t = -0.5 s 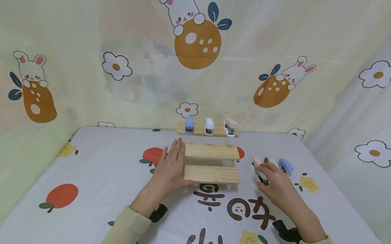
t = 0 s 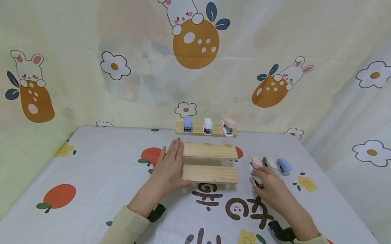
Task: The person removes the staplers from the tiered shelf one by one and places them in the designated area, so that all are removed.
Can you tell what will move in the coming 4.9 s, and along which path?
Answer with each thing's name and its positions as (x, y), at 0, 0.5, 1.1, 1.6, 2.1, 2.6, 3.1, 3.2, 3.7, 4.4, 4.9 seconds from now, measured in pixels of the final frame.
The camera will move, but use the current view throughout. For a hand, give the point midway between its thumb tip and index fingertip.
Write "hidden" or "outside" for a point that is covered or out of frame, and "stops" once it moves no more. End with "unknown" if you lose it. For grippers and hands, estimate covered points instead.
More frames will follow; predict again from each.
right hand: (256, 180) (257, 181) (259, 182) (260, 181) (264, 170) (256, 150) (244, 137) (242, 134) (231, 129) stops

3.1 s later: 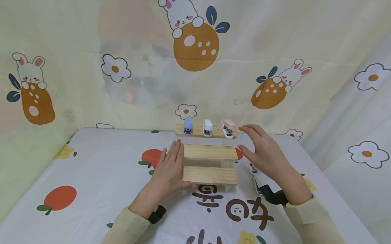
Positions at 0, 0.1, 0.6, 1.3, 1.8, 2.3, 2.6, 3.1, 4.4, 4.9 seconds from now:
pink mini stapler: (228, 128) (228, 128) (228, 129) (226, 130) (226, 130) (227, 130) (228, 130) (235, 133) (254, 145) (261, 155)
right hand: (244, 138) (242, 136) (231, 131) (228, 131) (228, 130) (228, 130) (230, 130) (235, 132) (254, 143) (259, 151)

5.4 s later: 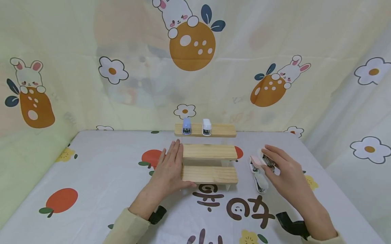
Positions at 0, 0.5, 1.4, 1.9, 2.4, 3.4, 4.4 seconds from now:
pink mini stapler: (268, 161) (274, 168) (279, 180) stops
right hand: (266, 159) (272, 164) (275, 178) (275, 182) (277, 179) (276, 178) (263, 155)

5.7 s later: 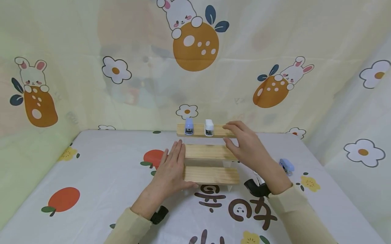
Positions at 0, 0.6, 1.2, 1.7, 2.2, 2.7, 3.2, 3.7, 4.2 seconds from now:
white mini stapler: (209, 127) (209, 127) (210, 129) (210, 129) (210, 130) (215, 131) (223, 133) (231, 136) (241, 142)
right hand: (230, 133) (216, 128) (211, 128) (212, 129) (212, 129) (216, 130) (223, 131) (231, 135) (241, 140)

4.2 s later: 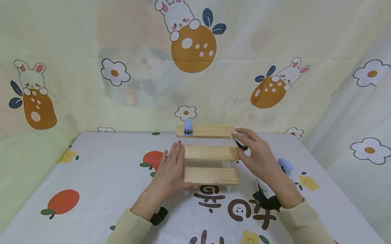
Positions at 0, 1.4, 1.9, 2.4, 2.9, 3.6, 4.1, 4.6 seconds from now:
white mini stapler: (239, 142) (270, 158) (279, 160) (290, 161) (298, 166) (298, 172) (296, 178) (294, 181)
right hand: (239, 141) (267, 157) (277, 158) (287, 159) (293, 162) (294, 169) (293, 176) (292, 179)

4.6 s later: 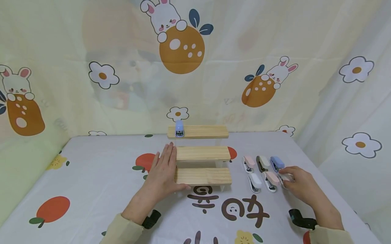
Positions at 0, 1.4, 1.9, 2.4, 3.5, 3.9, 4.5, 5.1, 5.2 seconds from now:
right hand: (285, 176) (274, 154) (253, 146) (231, 138) (192, 129) (182, 129) stops

